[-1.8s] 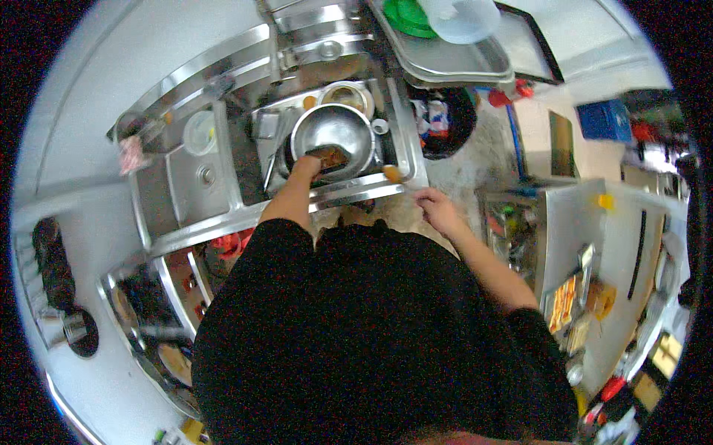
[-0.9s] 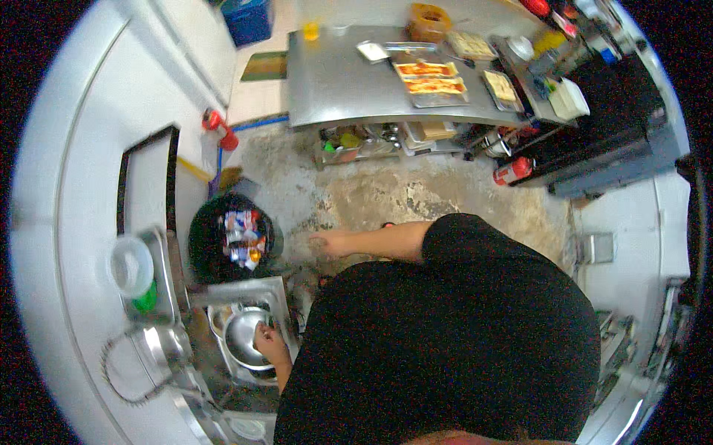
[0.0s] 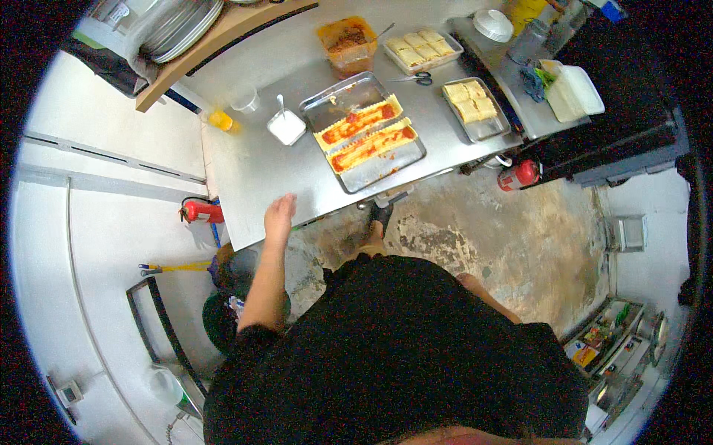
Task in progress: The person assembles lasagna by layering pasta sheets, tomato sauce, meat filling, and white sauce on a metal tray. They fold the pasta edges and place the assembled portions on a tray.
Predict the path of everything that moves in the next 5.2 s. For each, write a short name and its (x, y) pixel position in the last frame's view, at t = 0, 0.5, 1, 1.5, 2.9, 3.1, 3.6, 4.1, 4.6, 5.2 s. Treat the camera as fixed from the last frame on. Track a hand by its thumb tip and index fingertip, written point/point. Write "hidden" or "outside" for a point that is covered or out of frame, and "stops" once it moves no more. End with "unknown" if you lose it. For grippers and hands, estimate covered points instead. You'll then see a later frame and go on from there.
orange plastic tub of meat filling: (349, 46) (348, 43) (339, 46) (288, 135) (266, 172) (266, 171) (269, 168) stops
metal spoon for meat filling: (382, 32) (382, 32) (382, 32) (382, 32) (310, 151) (308, 160) (317, 157) (314, 161) stops
left hand: (289, 196)/(293, 200) (323, 53)/(329, 60) (304, 61)/(308, 60) (262, 172)/(264, 161) (293, 196)/(263, 178) stops
right hand: (455, 283)/(455, 282) (466, 254)/(468, 253) (458, 264)/(457, 267) (469, 190)/(465, 185) (300, 153)/(298, 152) (299, 157)/(298, 156) (306, 156)/(306, 155) (302, 176)/(305, 176) (306, 162)/(306, 161) (306, 163)/(304, 162)

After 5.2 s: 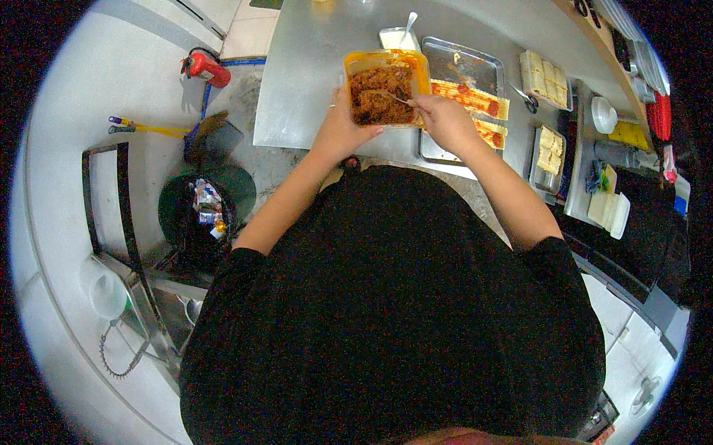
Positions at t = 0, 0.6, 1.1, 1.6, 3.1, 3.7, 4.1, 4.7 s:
metal spoon for meat filling: (394, 97) (412, 91) (397, 109) (394, 110) (470, 101) (470, 104) (467, 107) (475, 105)
left hand: (380, 130)/(352, 86) (378, 129)/(350, 84) (380, 130)/(357, 84) (380, 129)/(353, 84) (452, 98)/(446, 85) (449, 100)/(445, 88) (453, 103)/(447, 92) (464, 106)/(456, 81)
right hand: (421, 111)/(415, 106) (439, 115)/(435, 106) (415, 112)/(410, 108) (411, 113)/(404, 111) (490, 111)/(481, 104) (494, 122)/(486, 114) (495, 123)/(488, 117) (496, 117)/(490, 110)

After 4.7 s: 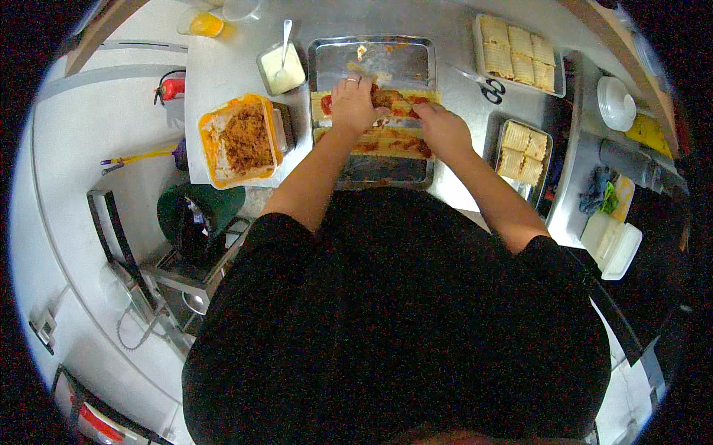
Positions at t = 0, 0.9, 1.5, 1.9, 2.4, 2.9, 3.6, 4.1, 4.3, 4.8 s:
orange plastic tub of meat filling: (244, 140) (250, 133) (255, 125) (255, 130) (244, 139) (244, 139) (244, 139) (244, 139) (244, 139) (248, 133)
metal spoon for meat filling: (401, 105) (367, 103) (308, 123) (270, 139) (422, 115) (418, 110) (412, 109) (398, 108) (406, 104) (265, 126)
left hand: (386, 109)/(371, 80) (241, 176)/(208, 161) (251, 173)/(216, 147) (248, 174)/(214, 149) (347, 138)/(345, 112) (398, 112)/(402, 94) (362, 96)/(358, 85) (364, 112)/(356, 87) (362, 116)/(354, 92) (242, 173)/(205, 146)
right hand: (424, 120)/(418, 109) (380, 113)/(379, 106) (265, 148)/(266, 145) (286, 135)/(287, 133) (436, 123)/(437, 118) (429, 117)/(428, 117) (438, 134)/(431, 120) (424, 122)/(417, 112) (433, 120)/(427, 109) (300, 122)/(297, 117)

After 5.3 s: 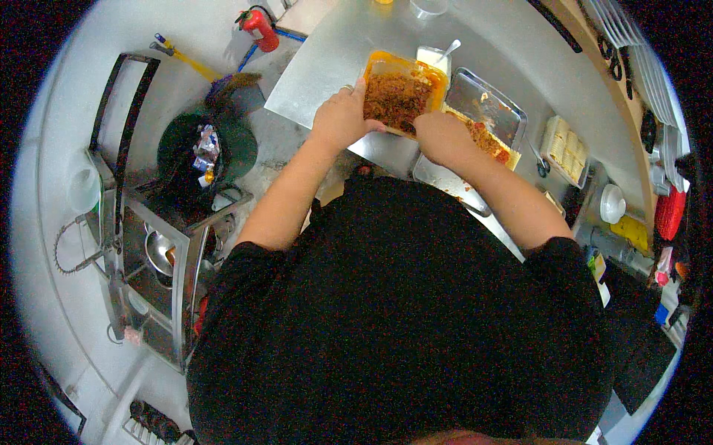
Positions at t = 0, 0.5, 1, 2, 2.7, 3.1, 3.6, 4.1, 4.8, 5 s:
orange plastic tub of meat filling: (402, 95) (404, 95) (402, 95) (400, 96) (401, 96) (396, 94) (385, 93) stops
metal spoon for meat filling: hidden hidden hidden (415, 104) (401, 118) (439, 118) (473, 164) (474, 168) (483, 180) (479, 178)
left hand: (381, 129)/(358, 81) (381, 130)/(360, 84) (381, 130)/(359, 83) (381, 130)/(357, 81) (379, 129)/(362, 83) (372, 117)/(356, 83) (453, 166)/(462, 147) (447, 173)/(455, 158) (451, 165)/(454, 153) (452, 169)/(457, 151)
right hand: (428, 136)/(428, 135) (415, 118)/(411, 117) (407, 119)/(405, 117) (433, 124)/(431, 116) (411, 118)/(407, 118) (458, 130)/(450, 127) (482, 186)/(481, 176) (484, 189)/(480, 176) (491, 203)/(487, 189) (487, 198)/(483, 186)

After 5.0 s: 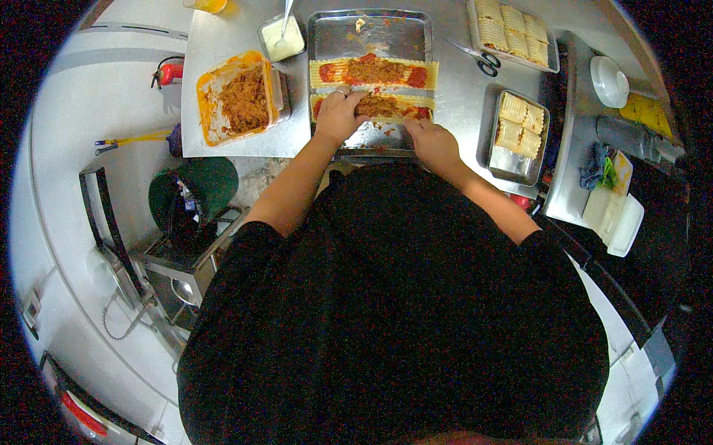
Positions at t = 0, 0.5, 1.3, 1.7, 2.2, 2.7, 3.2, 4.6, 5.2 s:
orange plastic tub of meat filling: (241, 98) (241, 98) (241, 98) (252, 93) (262, 89) (266, 87) (253, 92) (241, 98) (241, 98)
metal spoon for meat filling: (397, 115) (400, 113) (387, 84) (262, 93) (259, 98) (285, 92) (312, 87) (398, 111) (395, 116)
left hand: (367, 118)/(363, 97) (366, 113)/(363, 97) (303, 107)/(294, 92) (234, 135)/(208, 114) (248, 136)/(213, 105) (249, 136)/(215, 105) (230, 136)/(204, 115) (362, 111)/(359, 96) (368, 115)/(365, 102)
right hand: (418, 133)/(408, 120) (419, 133)/(410, 122) (414, 106)/(407, 97) (273, 88)/(275, 87) (270, 102)/(272, 98) (261, 110)/(265, 108) (336, 92)/(330, 91) (426, 128)/(416, 117) (421, 135)/(412, 124)

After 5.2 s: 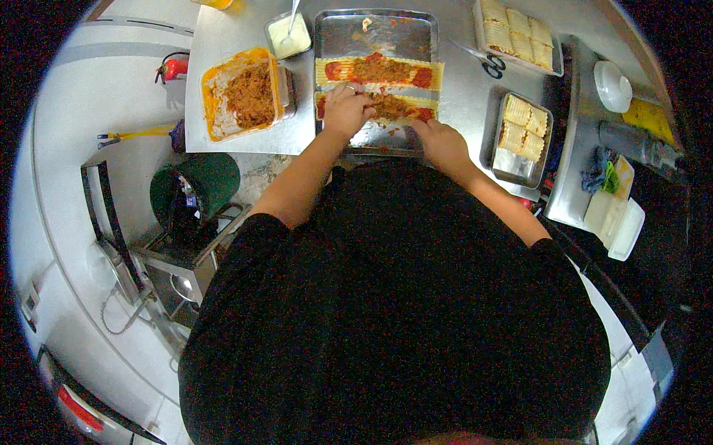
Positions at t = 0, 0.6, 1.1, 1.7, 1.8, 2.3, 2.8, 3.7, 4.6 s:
orange plastic tub of meat filling: (246, 95) (246, 95) (246, 95) (246, 95) (246, 95) (246, 95) (246, 95) (256, 85) (213, 76)
metal spoon for meat filling: (399, 116) (411, 114) (393, 113) (397, 80) (393, 77) (429, 72) (278, 81) (276, 106) hidden
left hand: (372, 114)/(369, 101) (381, 113)/(378, 92) (347, 117)/(342, 100) (353, 92)/(355, 71) (356, 86)/(362, 66) (346, 97)/(343, 73) (239, 165)/(223, 158) (243, 254)/(239, 253) (237, 223)/(236, 217)
right hand: (425, 136)/(416, 124) (431, 136)/(427, 124) (413, 127)/(405, 115) (417, 104)/(410, 89) (417, 99)/(411, 86) (444, 86)/(437, 75) (309, 87)/(292, 78) (310, 83)/(299, 87) (318, 106)/(321, 98)

